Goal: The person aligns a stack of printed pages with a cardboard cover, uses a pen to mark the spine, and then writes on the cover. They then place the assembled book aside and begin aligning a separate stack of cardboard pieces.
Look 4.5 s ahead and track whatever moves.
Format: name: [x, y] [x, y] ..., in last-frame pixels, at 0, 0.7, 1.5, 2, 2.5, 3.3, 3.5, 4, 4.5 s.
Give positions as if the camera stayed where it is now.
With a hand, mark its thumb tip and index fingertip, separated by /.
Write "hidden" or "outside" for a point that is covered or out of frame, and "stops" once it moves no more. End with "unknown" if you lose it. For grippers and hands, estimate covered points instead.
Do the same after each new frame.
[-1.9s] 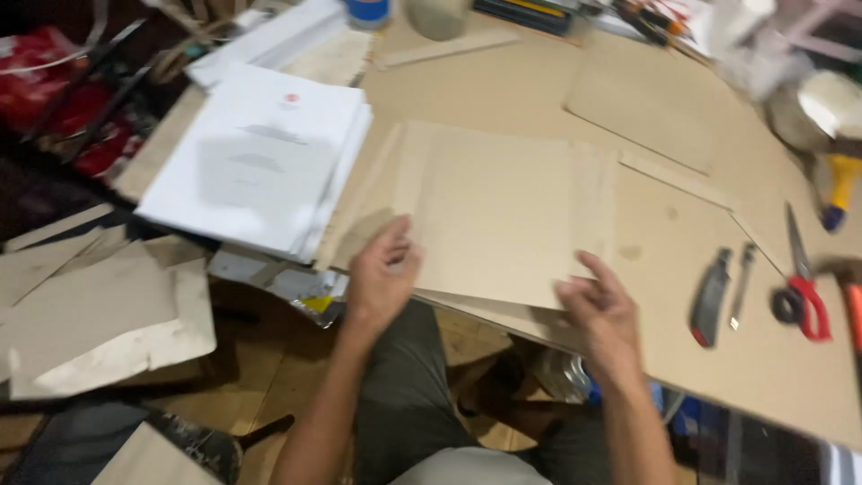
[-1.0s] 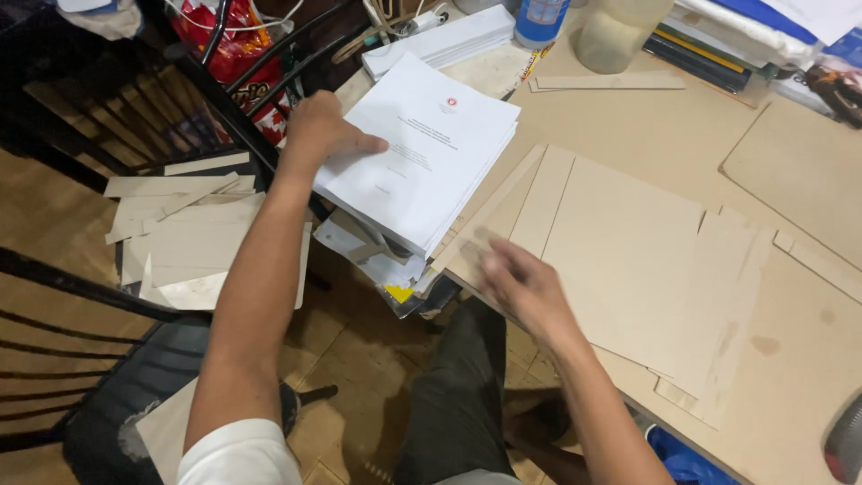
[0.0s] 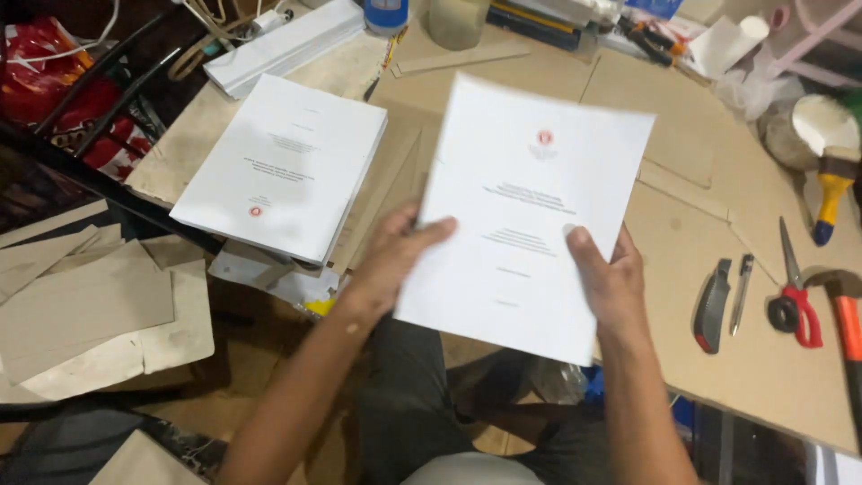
narrow cardboard strip with pen marks: [684, 193] [684, 193] [684, 193] [684, 193] [668, 182] [561, 249] [534, 260] [334, 204] [395, 143]
ballpoint pen: [741, 294] [741, 294] [741, 294] [741, 294] [741, 294] [741, 294] [741, 294] [740, 275] hidden
left hand: [467, 219]/[456, 205] [430, 205]/[424, 191] [434, 211]/[430, 191] [449, 220]/[427, 194] [468, 247]/[435, 198] [565, 237]/[563, 247] [547, 260]/[550, 259] [370, 217]/[366, 194] [420, 164]/[414, 163]
right hand: [571, 223]/[579, 207] [567, 200]/[576, 198] [570, 203]/[575, 202] [584, 213]/[589, 203] [711, 210]/[707, 186] [599, 320]/[582, 332] [578, 345]/[566, 362] [737, 282]/[743, 274] unknown

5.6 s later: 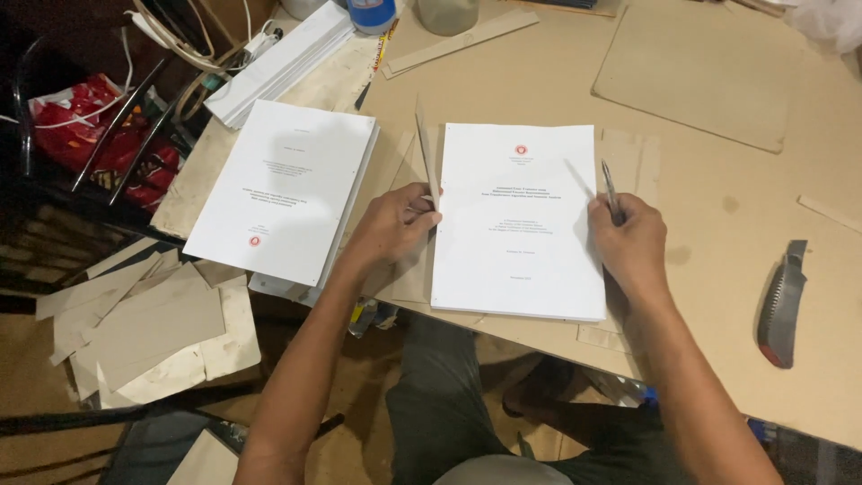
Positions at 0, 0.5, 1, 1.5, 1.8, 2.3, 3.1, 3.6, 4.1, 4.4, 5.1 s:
ballpoint pen: [612, 193] [601, 202] [550, 199] [589, 207] [590, 207] [594, 208] [593, 206] [587, 207] [514, 214] [500, 204] [496, 215]
right hand: [595, 207]/[593, 202] [591, 213]/[596, 209] [550, 210]/[542, 189] [571, 212]/[593, 195] [573, 212]/[593, 195] [573, 214]/[593, 198] [575, 215]/[594, 200] [570, 215]/[595, 189] [493, 217]/[481, 209] [477, 207]/[465, 200] [477, 220]/[458, 211]

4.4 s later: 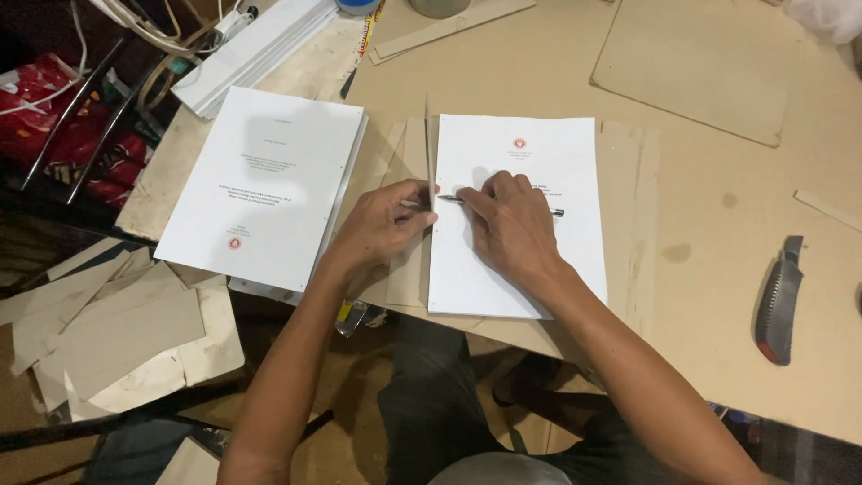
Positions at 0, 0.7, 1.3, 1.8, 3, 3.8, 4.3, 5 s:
narrow cardboard strip with pen marks: [430, 154] [426, 154] [422, 153] [424, 156] [571, 362] [611, 313] [348, 140] [422, 148]
ballpoint pen: [501, 205] [498, 216] [497, 204] [497, 220] outside outside [838, 284] [686, 261]
left hand: [436, 215]/[437, 189] [438, 217]/[443, 192] [434, 217]/[438, 195] [437, 215]/[438, 192] [538, 367]/[556, 382] [543, 339]/[563, 302] [386, 193]/[385, 190] [436, 206]/[445, 176]
right hand: [476, 207]/[462, 200] [477, 221]/[456, 212] [475, 208]/[456, 195] [476, 228]/[454, 215] [579, 361]/[583, 335] [571, 337]/[547, 311] [833, 298]/[835, 301] [654, 256]/[647, 234]

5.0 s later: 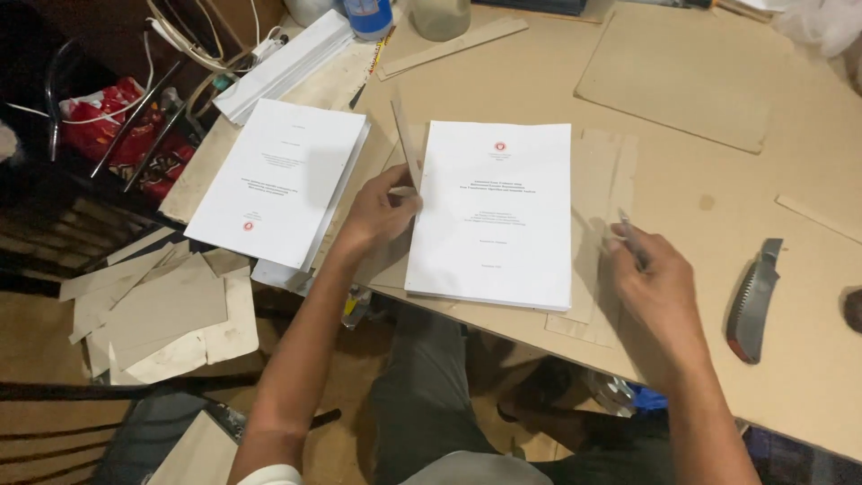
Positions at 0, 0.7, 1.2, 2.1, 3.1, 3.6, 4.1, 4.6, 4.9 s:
narrow cardboard strip with pen marks: [405, 143] [408, 141] [381, 152] [405, 146] stops
ballpoint pen: [634, 242] [569, 222] [568, 225] [518, 204] [472, 194] [471, 202] [472, 194] [473, 200] [472, 207]
left hand: [417, 194]/[428, 169] [415, 190]/[418, 166] [406, 193]/[406, 178] [415, 199]/[422, 181] stops
right hand: [615, 243]/[614, 226] [557, 225]/[573, 208] [557, 228]/[576, 209] [510, 221]/[496, 194] [459, 199]/[440, 191] [458, 213]/[436, 202] [460, 199]/[442, 190] [459, 206]/[439, 197] [458, 209]/[439, 201]

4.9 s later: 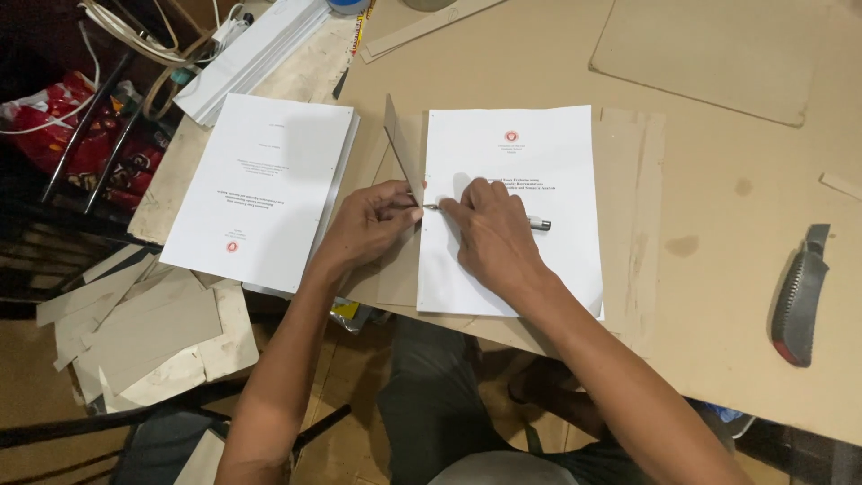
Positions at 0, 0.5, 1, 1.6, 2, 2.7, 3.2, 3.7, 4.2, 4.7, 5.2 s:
stack of printed white pages with red logo: [509, 210] [509, 210] [509, 210] [509, 210] [509, 210] [520, 203] [528, 206] [443, 245] [459, 237] [499, 277] [509, 273]
narrow cardboard strip with pen marks: [403, 150] [400, 149] [373, 172] [578, 359] [627, 320] [591, 264] [609, 277] outside [842, 322] stops
ballpoint pen: [488, 216] [509, 234] outside outside outside outside outside outside outside [596, 298] [466, 155]
left hand: [418, 213]/[420, 189] [417, 213]/[421, 187] [414, 269]/[448, 243] [519, 374]/[539, 389] [434, 239]/[428, 206] [463, 208]/[423, 185] [477, 276]/[466, 196] [402, 274]/[395, 223] [417, 260]/[408, 222] [428, 297]/[386, 248] [453, 291]/[431, 238]
right hand: [471, 218]/[447, 208] [500, 246]/[472, 227] outside [609, 339]/[602, 311] [623, 336]/[615, 291] [577, 278]/[607, 244] [587, 299]/[619, 250] [860, 304]/outside outside [556, 272]/[551, 276] [434, 197]/[429, 198]

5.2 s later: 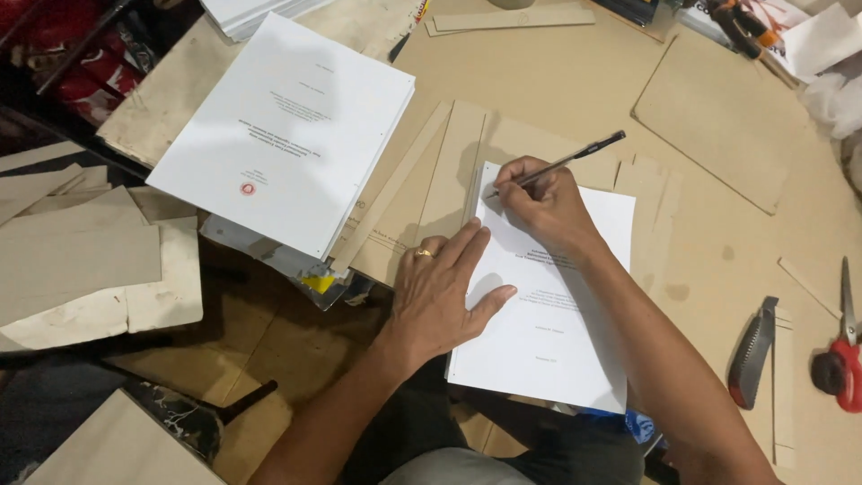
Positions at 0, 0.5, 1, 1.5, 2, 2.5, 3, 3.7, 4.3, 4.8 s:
ballpoint pen: [556, 164] [544, 173] [541, 175] [545, 172] [541, 176] [542, 173] [543, 176] [544, 162] [562, 152] [572, 143]
left hand: [511, 293]/[484, 234] [510, 292]/[487, 234] [510, 293]/[487, 235] [509, 294]/[487, 236] [511, 293]/[491, 235] [510, 294]/[492, 236] [510, 293]/[491, 235] [510, 294]/[491, 236] [502, 295]/[487, 225] [200, 171]/[195, 184]
right hand: [502, 195]/[495, 194] [493, 207]/[488, 207] [492, 207]/[487, 207] [494, 205]/[488, 204] [489, 208]/[485, 208] [493, 206]/[487, 206] [492, 205]/[487, 205] [494, 197]/[487, 197] [509, 185]/[504, 184] [511, 167]/[507, 169]

